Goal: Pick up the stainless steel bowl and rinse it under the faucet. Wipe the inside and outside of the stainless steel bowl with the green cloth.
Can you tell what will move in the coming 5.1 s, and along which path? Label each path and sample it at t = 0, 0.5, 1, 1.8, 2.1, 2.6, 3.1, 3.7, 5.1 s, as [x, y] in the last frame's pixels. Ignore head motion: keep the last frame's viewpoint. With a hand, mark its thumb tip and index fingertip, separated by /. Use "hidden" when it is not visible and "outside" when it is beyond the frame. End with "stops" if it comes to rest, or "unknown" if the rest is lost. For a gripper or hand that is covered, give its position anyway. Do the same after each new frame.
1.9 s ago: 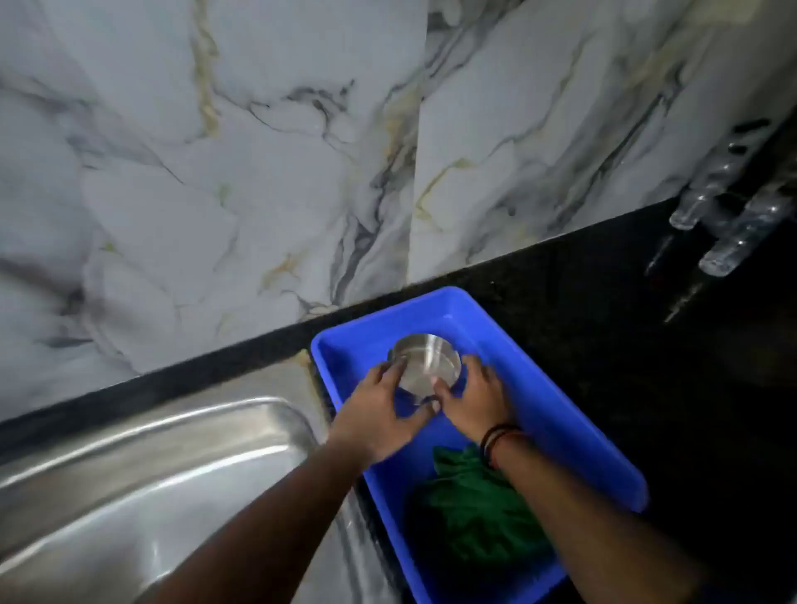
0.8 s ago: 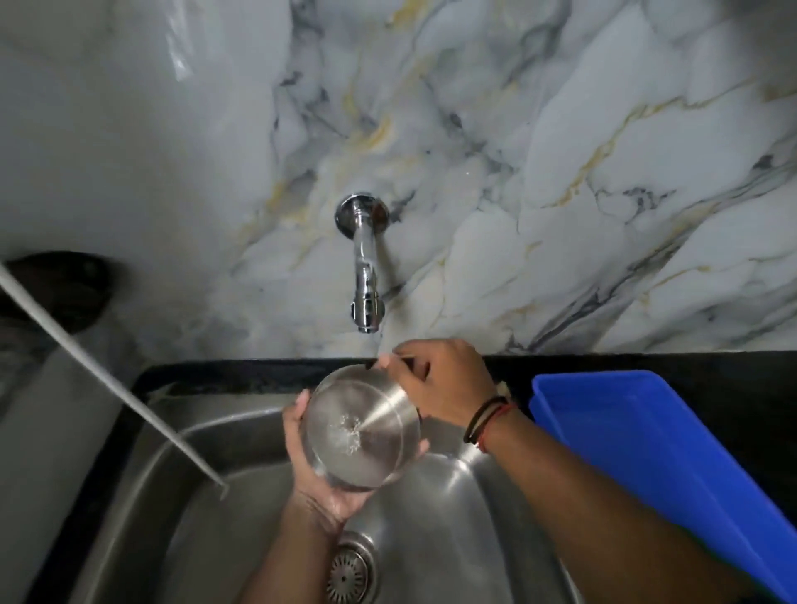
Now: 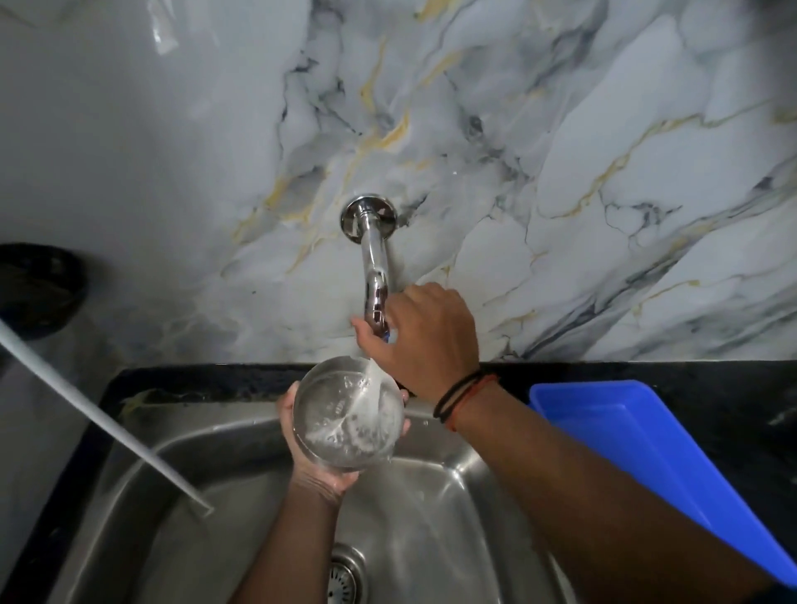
stainless steel bowl: [349, 412] [367, 437] [369, 439] [374, 439] [344, 474] [369, 476] [392, 452] [425, 488] [411, 490]
left hand: [307, 377]/[370, 369] [340, 389]/[404, 395] [337, 393]/[402, 399] [356, 388]/[389, 419] [382, 441]/[333, 405] [401, 462]/[386, 424] [363, 416]/[416, 410] [466, 519]/[411, 436] [445, 536]/[404, 443]
right hand: [359, 315]/[394, 330] [350, 307]/[342, 275] [355, 310]/[346, 281] [355, 309]/[348, 257] [346, 387]/[366, 372] [386, 399]/[372, 418] [461, 416]/[453, 411] [481, 423]/[485, 388] [402, 375]/[412, 321]

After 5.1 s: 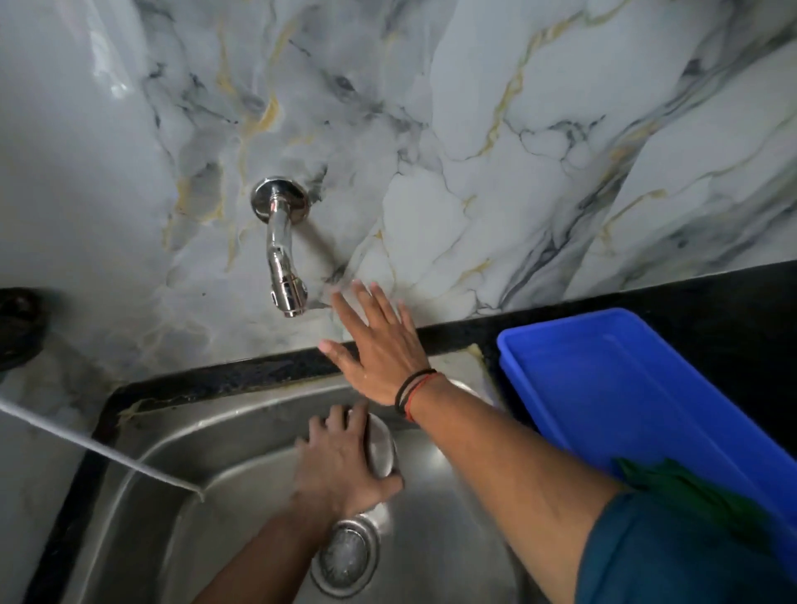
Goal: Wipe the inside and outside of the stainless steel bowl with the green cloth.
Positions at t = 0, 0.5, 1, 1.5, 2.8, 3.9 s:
stainless steel bowl: [371, 446] [515, 430] [511, 439] [395, 441] [338, 449] [324, 468]
green cloth: [697, 496] [697, 496] [684, 512] [411, 452] [338, 473] [320, 497]
left hand: [402, 481]/[364, 406] [548, 418]/[495, 366] [511, 409]/[526, 428] [383, 397]/[431, 391] [321, 402]/[374, 383] [312, 421]/[365, 400]
right hand: [323, 339]/[335, 289] [623, 420]/[637, 394] [673, 495]/[661, 463] [410, 449]/[394, 407] [346, 442]/[326, 432] [329, 467]/[314, 460]

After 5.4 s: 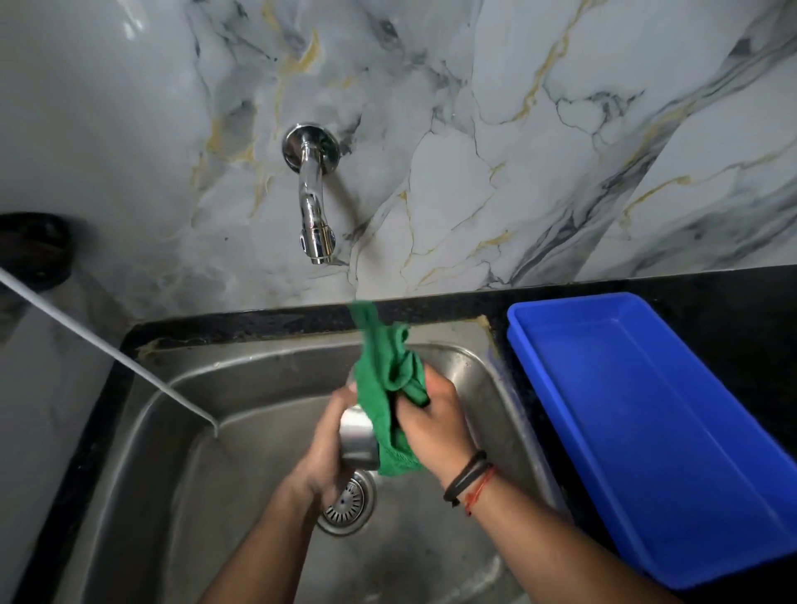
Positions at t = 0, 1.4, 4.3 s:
stainless steel bowl: [366, 426] [338, 398] [406, 378]
green cloth: [390, 390] [365, 400] [508, 379]
left hand: [369, 389]/[397, 404] [347, 348]/[358, 366] [379, 335]/[432, 327]
right hand: [388, 392]/[376, 370] [333, 409]/[364, 369] [494, 365]/[486, 355]

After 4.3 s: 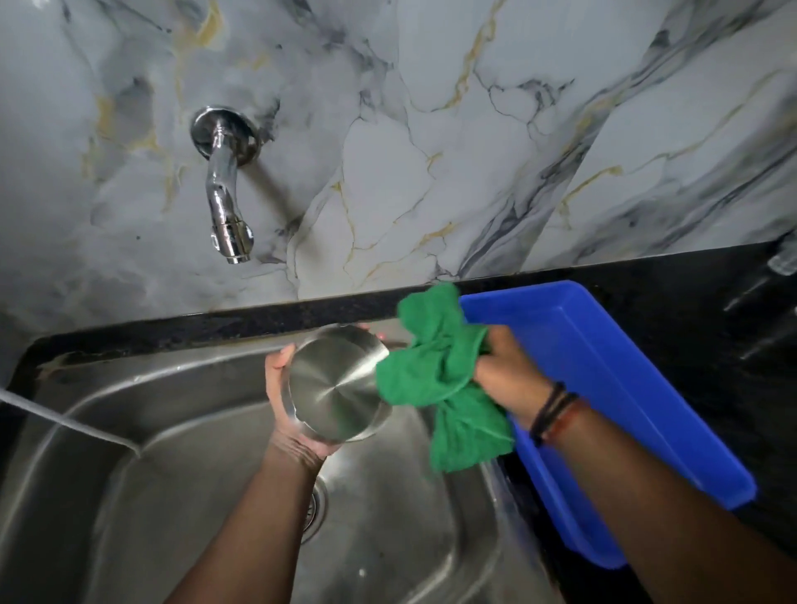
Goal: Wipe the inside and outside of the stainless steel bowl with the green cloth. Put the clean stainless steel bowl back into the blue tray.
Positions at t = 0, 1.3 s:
stainless steel bowl: [337, 384] [535, 341]
green cloth: [446, 376] [589, 455]
left hand: [305, 340]/[364, 327] [553, 370]/[514, 325]
right hand: [429, 363]/[421, 354] [562, 348]/[558, 330]

